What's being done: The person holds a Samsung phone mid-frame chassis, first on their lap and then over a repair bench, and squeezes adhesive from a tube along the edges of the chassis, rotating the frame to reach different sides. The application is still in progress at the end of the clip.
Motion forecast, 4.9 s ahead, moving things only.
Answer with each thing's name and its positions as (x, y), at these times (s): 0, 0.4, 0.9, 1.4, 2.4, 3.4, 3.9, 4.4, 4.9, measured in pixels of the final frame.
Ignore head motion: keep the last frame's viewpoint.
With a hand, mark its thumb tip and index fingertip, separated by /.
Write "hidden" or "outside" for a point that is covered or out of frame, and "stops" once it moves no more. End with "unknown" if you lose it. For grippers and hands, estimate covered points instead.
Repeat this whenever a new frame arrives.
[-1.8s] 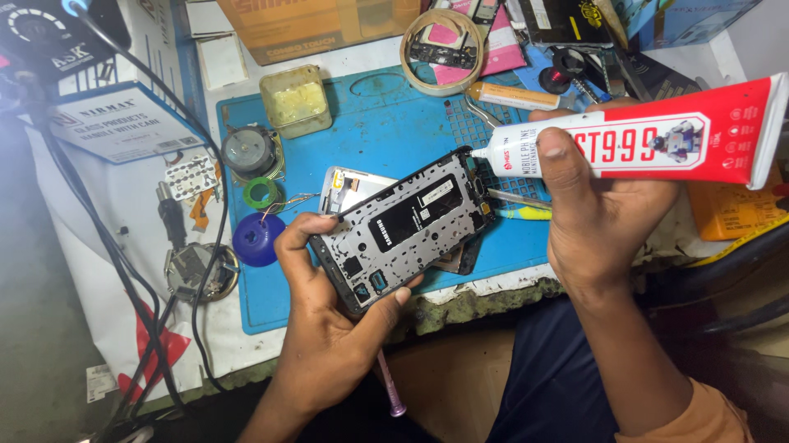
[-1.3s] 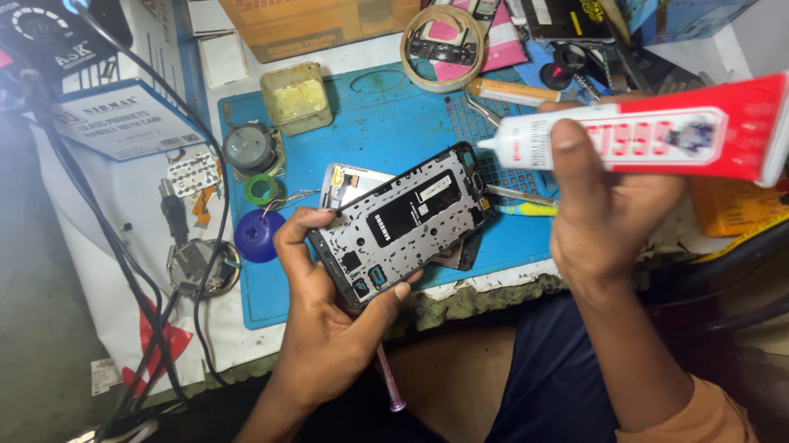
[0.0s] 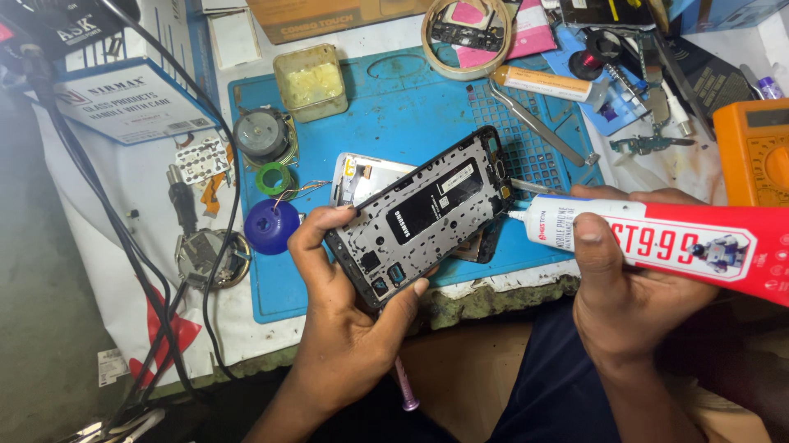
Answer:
red and white ST999 adhesive tube: (660, 240) (653, 247) (660, 237) (653, 239) (632, 236) (640, 225) (618, 242) (611, 244) (619, 239)
right hand: (589, 221)/(638, 207) (575, 225)/(628, 210) (589, 222)/(640, 208) (586, 220)/(633, 211) (573, 229)/(618, 204) (577, 212)/(626, 196) (551, 240)/(612, 206) (547, 238)/(610, 207) (555, 234)/(617, 203)

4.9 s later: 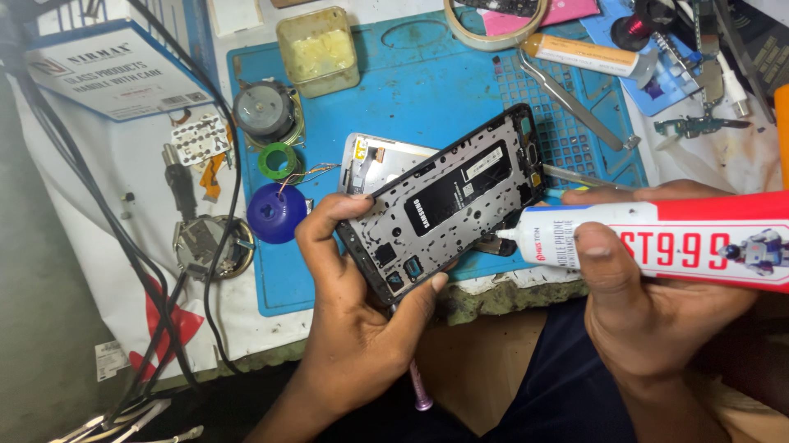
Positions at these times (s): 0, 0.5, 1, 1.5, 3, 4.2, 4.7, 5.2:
red and white ST999 adhesive tube: (667, 242) (680, 230) (674, 232) (673, 233) (644, 248) (632, 260) (610, 273) (597, 278)
right hand: (593, 234)/(665, 200) (608, 224)/(663, 195) (596, 224)/(649, 203) (599, 222)/(658, 199) (554, 242)/(610, 206) (529, 247)/(587, 208) (509, 274)/(578, 221) (499, 285)/(568, 219)

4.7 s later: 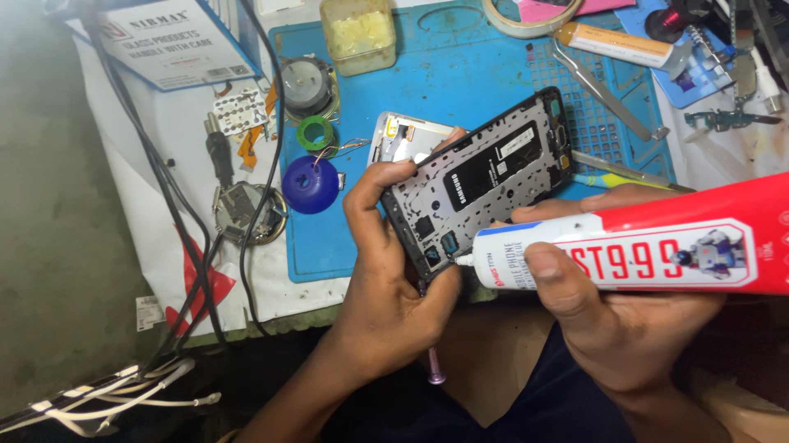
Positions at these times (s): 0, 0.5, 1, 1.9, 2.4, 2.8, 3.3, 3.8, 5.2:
red and white ST999 adhesive tube: (639, 249) (626, 252) (630, 242) (622, 237) (627, 240) (637, 234) (655, 231) (640, 233) (673, 221)
right hand: (538, 247)/(608, 200) (528, 256)/(599, 197) (532, 248)/(596, 197) (527, 254)/(585, 196) (527, 245)/(586, 190) (543, 238)/(605, 190) (563, 234)/(621, 187) (545, 240)/(602, 189) (580, 222)/(630, 176)

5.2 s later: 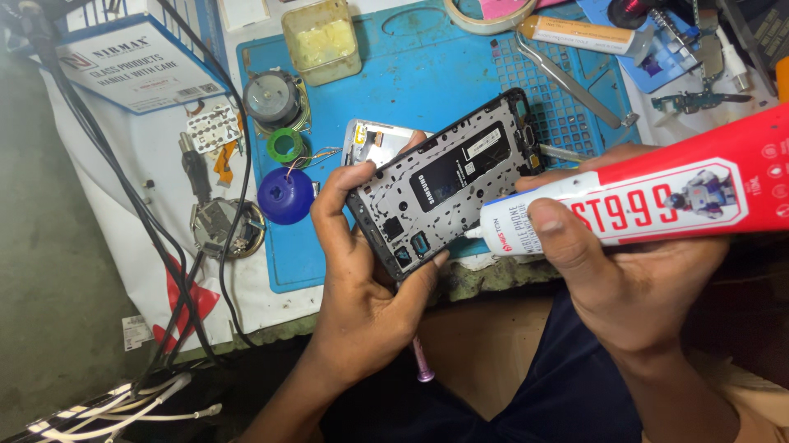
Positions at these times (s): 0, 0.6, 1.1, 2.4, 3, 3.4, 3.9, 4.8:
red and white ST999 adhesive tube: (635, 202) (645, 197) (638, 204) (555, 237) (555, 247) (563, 247) (568, 247) (565, 241)
left hand: (437, 261)/(362, 163) (435, 262)/(363, 167) (438, 262)/(362, 165) (435, 267)/(381, 164) (442, 264)/(380, 171) stops
right hand: (546, 209)/(594, 161) (555, 200)/(599, 161) (548, 206)/(596, 166) (485, 248)/(533, 184) (480, 256)/(523, 185) (487, 258)/(537, 189) (483, 254)/(535, 194) (487, 250)/(541, 192)

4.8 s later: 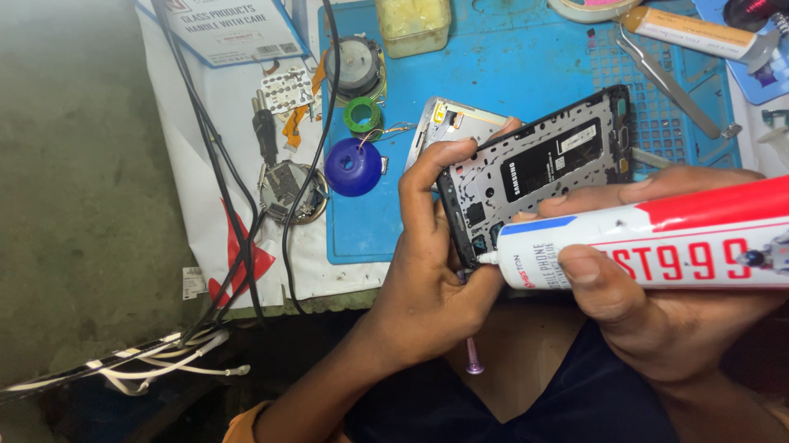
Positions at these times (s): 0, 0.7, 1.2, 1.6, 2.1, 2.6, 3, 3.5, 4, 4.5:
red and white ST999 adhesive tube: (666, 247) (665, 251) (665, 244) (668, 250) (664, 254) (672, 248) (694, 241) (671, 217) (668, 225) (664, 234)
right hand: (571, 246)/(640, 192) (566, 252)/(640, 194) (567, 239)/(646, 186) (569, 250)/(646, 190) (567, 250)/(647, 198) (572, 246)/(651, 189) (600, 236)/(669, 185) (554, 221)/(610, 186) (560, 225)/(634, 173) (567, 235)/(644, 176)

